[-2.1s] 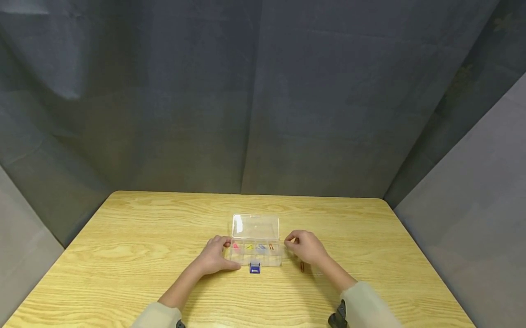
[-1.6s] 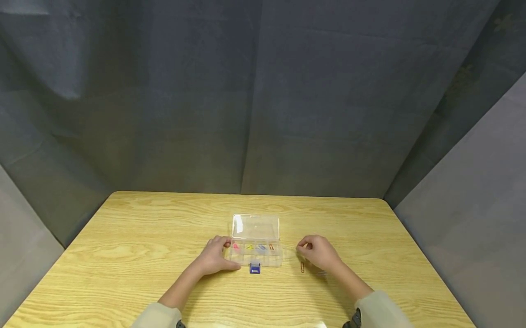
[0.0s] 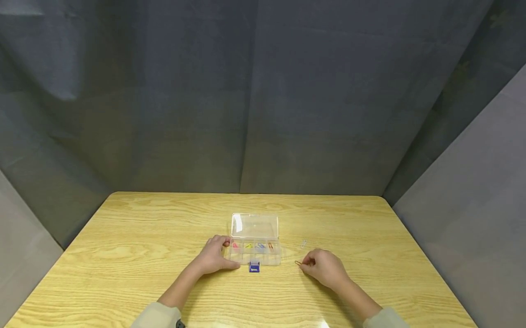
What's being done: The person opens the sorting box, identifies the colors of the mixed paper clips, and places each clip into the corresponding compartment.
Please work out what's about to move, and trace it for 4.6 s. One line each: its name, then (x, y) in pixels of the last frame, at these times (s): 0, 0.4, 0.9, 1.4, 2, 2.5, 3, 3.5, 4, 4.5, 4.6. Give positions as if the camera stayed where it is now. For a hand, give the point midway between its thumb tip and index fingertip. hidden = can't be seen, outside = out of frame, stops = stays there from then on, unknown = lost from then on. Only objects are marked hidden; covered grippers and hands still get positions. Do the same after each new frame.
red paper clip: (298, 263) (298, 262) (291, 251) (283, 244) (277, 244) stops
right hand: (309, 265) (308, 263) (302, 252) (294, 244) (287, 243) (285, 240) (297, 238) (311, 247) (319, 257) (326, 263) (326, 265)

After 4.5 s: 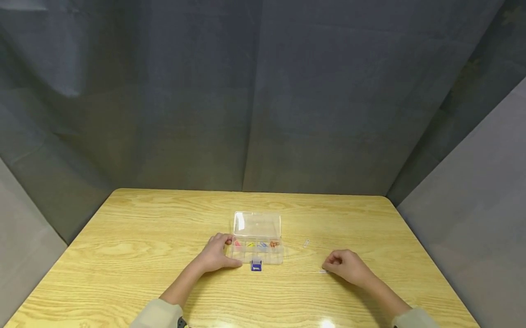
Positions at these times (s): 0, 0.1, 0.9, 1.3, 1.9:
white paper clip: (323, 272) (323, 272) (318, 268) (305, 260) (290, 255)
right hand: (329, 263) (329, 265) (327, 265) (314, 257) (301, 252)

